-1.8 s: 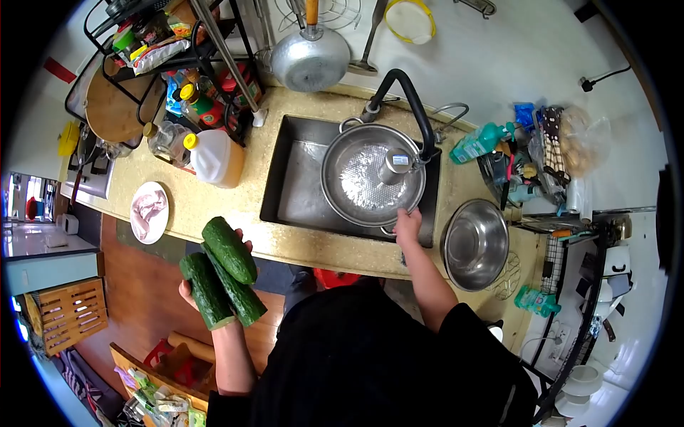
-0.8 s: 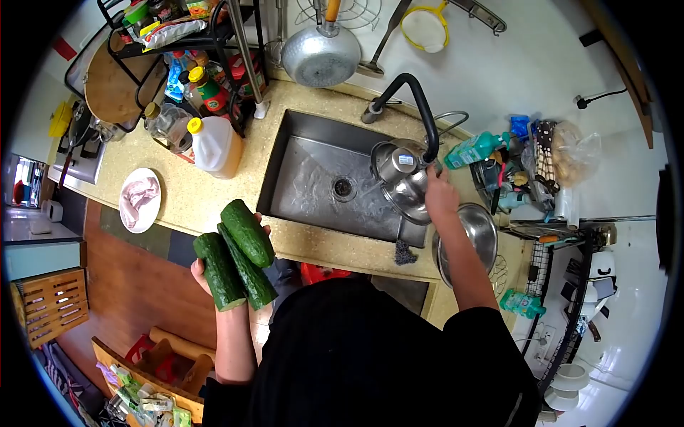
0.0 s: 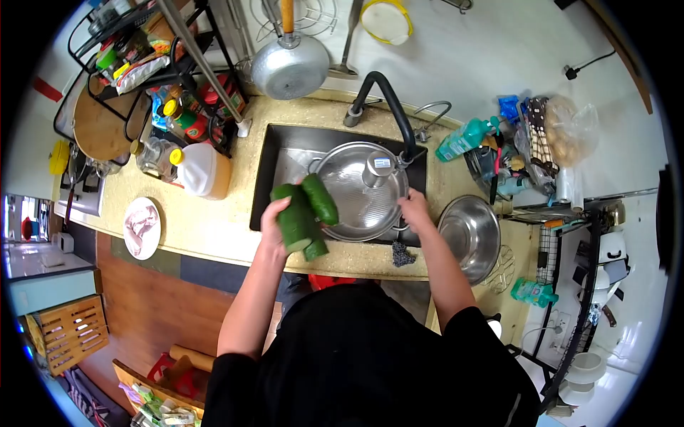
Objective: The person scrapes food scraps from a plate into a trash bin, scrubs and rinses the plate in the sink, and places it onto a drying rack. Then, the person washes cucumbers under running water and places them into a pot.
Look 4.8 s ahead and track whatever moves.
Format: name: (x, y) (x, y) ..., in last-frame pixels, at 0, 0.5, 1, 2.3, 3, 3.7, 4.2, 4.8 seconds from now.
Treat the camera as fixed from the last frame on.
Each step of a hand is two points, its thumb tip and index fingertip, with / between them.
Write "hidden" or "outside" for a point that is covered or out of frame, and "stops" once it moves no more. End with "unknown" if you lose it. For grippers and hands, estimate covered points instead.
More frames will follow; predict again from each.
steel two-handled pot: (359, 191) (356, 188) (366, 190) (346, 218) stops
bunch of three cucumber pieces: (303, 216) (357, 199) (361, 195) (351, 205) (353, 211) stops
left hand: (285, 199)/(305, 181) (362, 187)/(342, 176) (340, 154)/(331, 130) (283, 210)/(290, 231) stops
right hand: (400, 199)/(399, 194) (396, 208)/(396, 207) (404, 208)/(404, 208) (395, 183)/(395, 185) (400, 184)/(401, 188) stops

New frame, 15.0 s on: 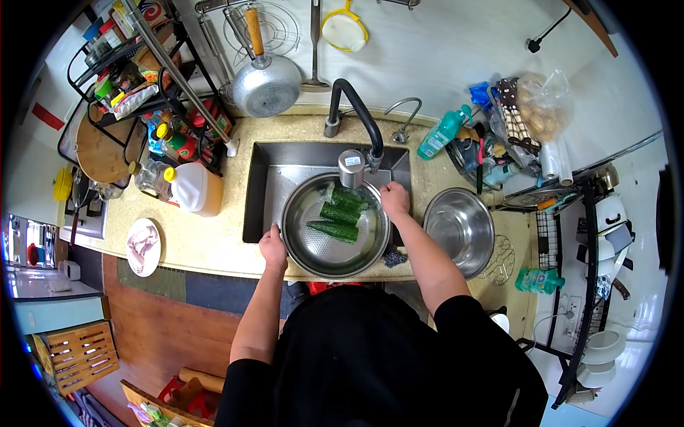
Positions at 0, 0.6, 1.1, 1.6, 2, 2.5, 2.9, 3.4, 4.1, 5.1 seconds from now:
steel two-handled pot: (336, 225) (335, 225) (336, 226) (337, 229) (318, 246) (252, 256) (237, 254) stops
bunch of three cucumber pieces: (339, 215) (339, 216) (340, 216) (342, 219) (335, 235) (260, 251) (246, 248) (241, 255) stops
left hand: (273, 224)/(283, 237) (273, 224)/(283, 237) (273, 224)/(282, 240) (275, 221)/(282, 231) (262, 223)/(265, 236) (201, 238)/(204, 253) (189, 238)/(191, 253) (314, 221)/(316, 216) (341, 179)/(343, 177) (363, 241)/(362, 229)
right hand: (384, 186)/(386, 190) (384, 185)/(387, 191) (385, 186)/(387, 191) (385, 189)/(388, 200) (376, 214)/(376, 228) (310, 227)/(311, 233) (289, 226)/(291, 231) (352, 176)/(351, 176) (335, 198)/(347, 180) (370, 138)/(371, 135)

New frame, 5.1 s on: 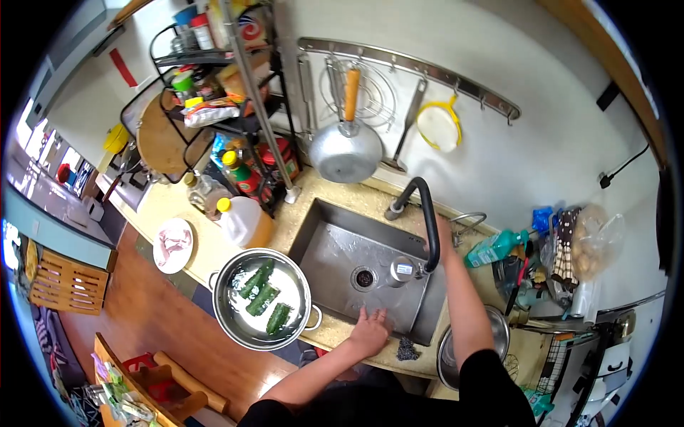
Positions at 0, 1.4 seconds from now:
left hand: (386, 335)/(389, 323) (180, 349)/(179, 340)
right hand: (427, 233)/(428, 230) (215, 391)/(217, 384)

